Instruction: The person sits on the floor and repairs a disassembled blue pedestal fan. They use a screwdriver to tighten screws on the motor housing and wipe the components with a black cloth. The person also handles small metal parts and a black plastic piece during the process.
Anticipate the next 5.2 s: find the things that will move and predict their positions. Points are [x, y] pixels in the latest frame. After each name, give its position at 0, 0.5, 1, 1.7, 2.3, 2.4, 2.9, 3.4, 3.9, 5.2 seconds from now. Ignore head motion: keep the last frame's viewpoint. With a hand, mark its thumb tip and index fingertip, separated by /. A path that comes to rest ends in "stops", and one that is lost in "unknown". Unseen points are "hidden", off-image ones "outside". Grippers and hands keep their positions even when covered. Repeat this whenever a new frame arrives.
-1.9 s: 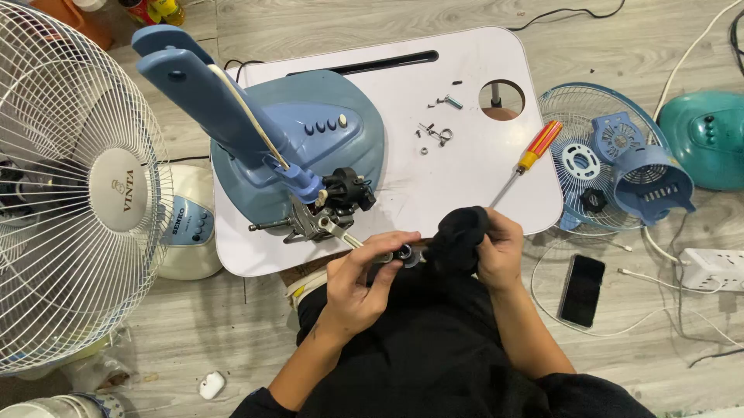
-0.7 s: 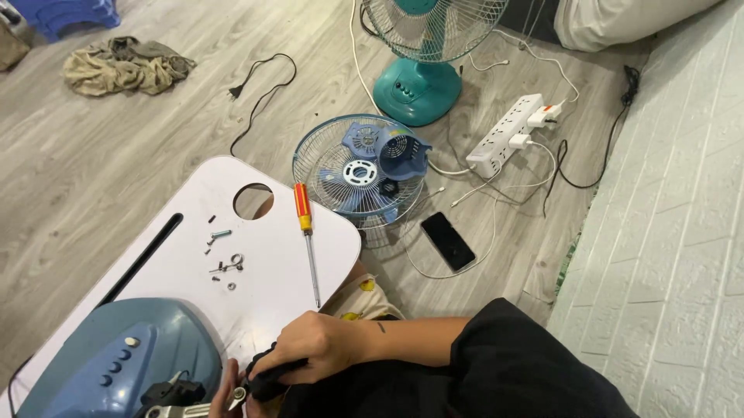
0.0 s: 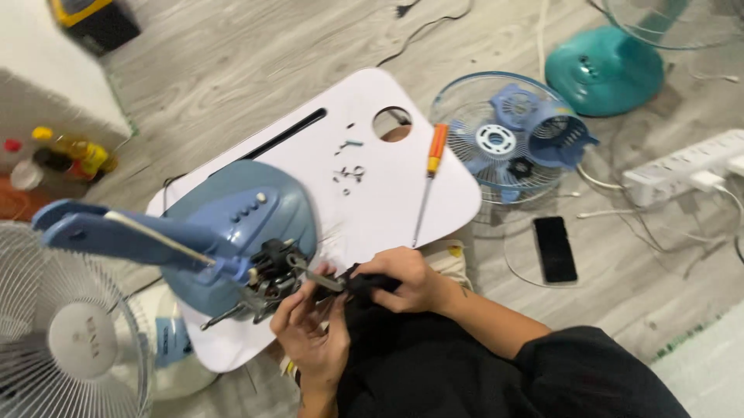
black cloth: [370, 286] [354, 277] [375, 251] [355, 220] stops
red and yellow screwdriver: [431, 172] [431, 172] [431, 172] [430, 165] [455, 159] [461, 156] [446, 162] [436, 163] [429, 163] [435, 185]
metal link arm with black plastic piece: [323, 280] [329, 262] [315, 264] [339, 253] [358, 211] [352, 197] [344, 202] stops
left hand: [345, 300]/[303, 295] [347, 289]/[318, 262] [340, 281]/[324, 261] [352, 276]/[346, 248] [372, 229]/[364, 208] [369, 217]/[362, 197] [364, 221]/[362, 207] [363, 219]/[359, 206] [362, 221]/[356, 206] [359, 218]/[366, 213]
right hand: [371, 292]/[360, 275] [373, 284]/[356, 263] [392, 243]/[389, 227] [433, 162]/[434, 142] [457, 138]/[474, 96] [467, 133]/[493, 91] [471, 151]/[531, 116] [463, 152]/[517, 119] [444, 143]/[501, 116] [528, 139]/[497, 168]

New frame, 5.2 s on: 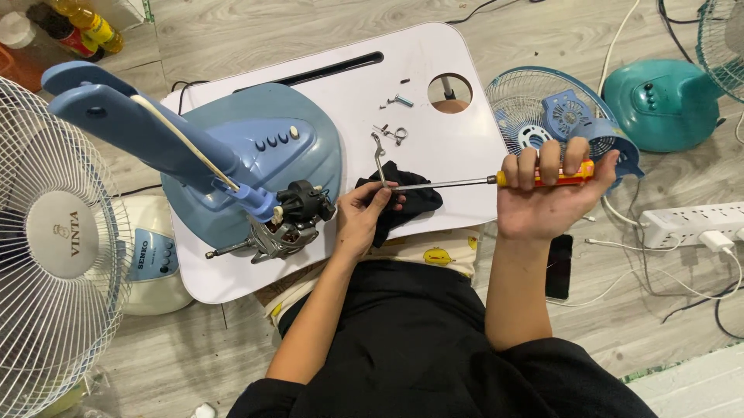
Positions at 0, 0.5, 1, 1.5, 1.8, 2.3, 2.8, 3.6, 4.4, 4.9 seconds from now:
red and yellow screwdriver: [495, 179] [492, 173] [493, 177] [491, 184] [482, 170] [482, 158] [477, 163] [479, 157] [483, 157] [486, 161]
left hand: [391, 190]/[397, 187] [389, 191]/[396, 188] [388, 192]/[402, 203] [386, 191]/[400, 208] [376, 185]/[393, 200] [376, 184]/[395, 196] [374, 185]/[391, 202] [378, 185]/[396, 199] [379, 185]/[398, 196] [384, 190]/[400, 201]
right hand: [619, 157]/[571, 178] [616, 146]/[568, 162] [608, 140]/[572, 175] [596, 150]/[571, 185] [598, 154]/[576, 121] [558, 141]/[562, 118] [550, 152]/[589, 102] [542, 139]/[572, 102] [577, 135]/[575, 115] [556, 138]/[577, 104]

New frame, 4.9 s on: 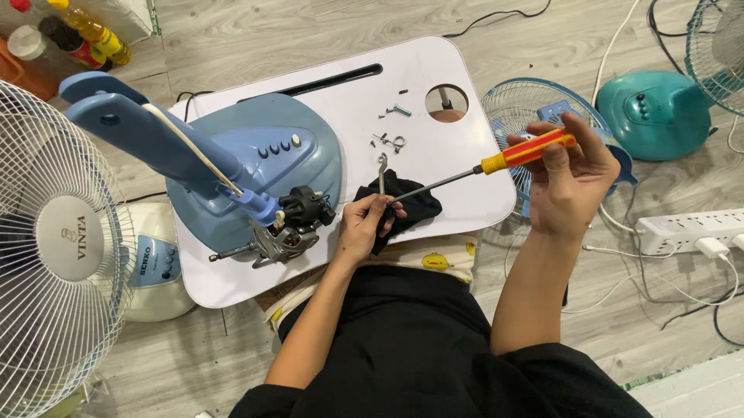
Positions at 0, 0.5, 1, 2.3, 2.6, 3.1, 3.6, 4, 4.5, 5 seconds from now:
red and yellow screwdriver: [482, 167] [479, 165] [479, 168] [489, 166] [485, 166] [487, 167] [486, 164] [485, 163] [480, 153] [476, 128]
metal link arm with black plastic piece: [381, 183] [378, 182] [383, 186] [384, 186] [385, 185] [385, 185] [385, 186] [383, 187] [379, 186] [365, 180]
left hand: [384, 197]/[399, 207] [375, 193]/[395, 202] [380, 194]/[398, 207] [387, 202]/[406, 202] [382, 197]/[403, 201] [384, 197]/[404, 202] [385, 197]/[403, 203] [383, 195]/[403, 203] [380, 195]/[398, 202] [366, 187]/[385, 193]
right hand: [549, 145]/[568, 113] [537, 147]/[566, 114] [540, 157]/[581, 110] [552, 151]/[579, 120] [545, 152]/[579, 110] [548, 154]/[576, 124] [542, 147]/[564, 121] [549, 146]/[572, 112] [477, 151]/[574, 97] [405, 160]/[431, 117]

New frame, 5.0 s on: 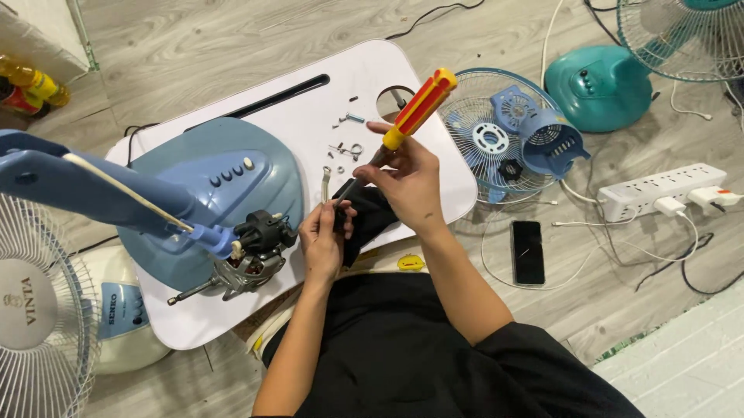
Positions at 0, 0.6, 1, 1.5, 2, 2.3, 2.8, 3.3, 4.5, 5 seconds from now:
red and yellow screwdriver: [391, 143] [379, 134] [381, 140] [389, 135] [421, 141] [401, 160] stops
metal link arm with black plastic piece: [325, 195] [323, 197] [317, 194] [303, 193] [315, 196] [321, 195] [338, 197] [333, 194] [342, 212] [347, 210]
left hand: [327, 202]/[348, 204] [327, 204]/[346, 206] [322, 203]/[339, 205] [313, 207]/[323, 205] [338, 207]/[341, 203] [345, 207]/[347, 200] [351, 214]/[356, 209] [344, 206]/[354, 196] [335, 232]/[353, 230] [336, 231]/[355, 237]
right hand: [356, 171]/[375, 125] [354, 164]/[358, 145] [346, 173]/[349, 145] [354, 176]/[349, 124] [422, 155]/[419, 146] [403, 175]/[402, 159] [357, 209]/[346, 206] [364, 167]/[362, 160] [340, 193]/[332, 181] [345, 192]/[343, 190]

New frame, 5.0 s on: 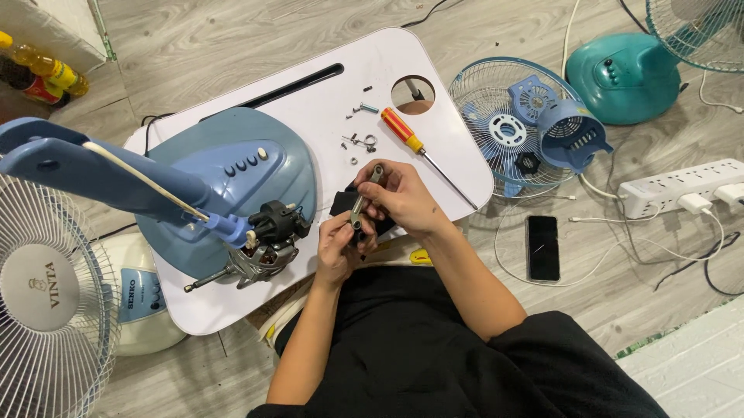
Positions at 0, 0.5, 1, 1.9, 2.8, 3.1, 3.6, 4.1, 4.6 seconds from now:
metal link arm with black plastic piece: [362, 202] [367, 211] [378, 217] [377, 226] [388, 244] [392, 253] [398, 256] [397, 262] [399, 251]
left hand: [349, 224]/[368, 230] [358, 234]/[374, 247] [371, 242]/[384, 250] [367, 235]/[378, 242] [384, 240]/[388, 249] [395, 260]/[393, 266] [404, 262]/[402, 257] [403, 271]/[405, 266] [391, 265]/[402, 256]
right hand: [360, 184]/[357, 181] [364, 193]/[363, 193] [376, 202]/[375, 203] [390, 221]/[387, 216] [387, 220]/[423, 232] [390, 248]/[416, 255] [403, 239]/[402, 258] [402, 221]/[418, 255] [405, 221]/[420, 244]

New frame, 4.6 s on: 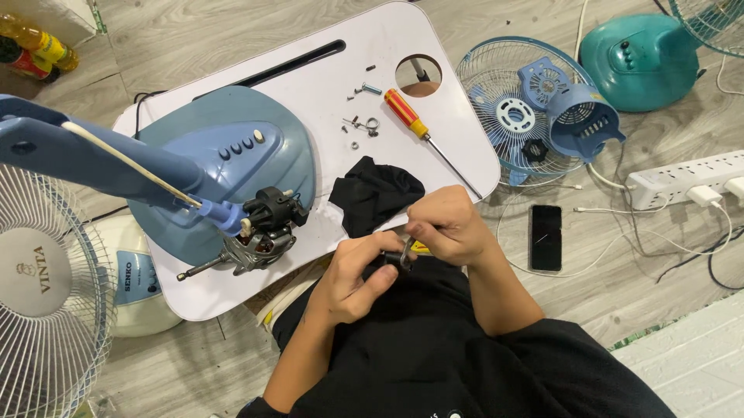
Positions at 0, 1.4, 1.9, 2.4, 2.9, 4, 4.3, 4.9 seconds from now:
black cloth: [373, 194] [373, 194] [373, 194] [373, 194] [298, 248] [314, 243] [80, 406] outside
metal link arm with black plastic piece: [403, 252] [403, 155] [393, 36] [386, 37] stops
left hand: [394, 265]/[406, 256] [381, 239]/[363, 192] [366, 222]/[373, 207] [366, 222]/[366, 206] [309, 282]/[329, 277] [168, 322]/[172, 314] [281, 330]/[279, 296] [187, 303]/[90, 306]
right hand: [410, 219]/[424, 242] [412, 154]/[416, 150] [407, 34]/[401, 28] [396, 86]/[391, 64] [377, 208]/[368, 197] [404, 225]/[420, 219] [312, 322]/[304, 317] [247, 289]/[241, 298]

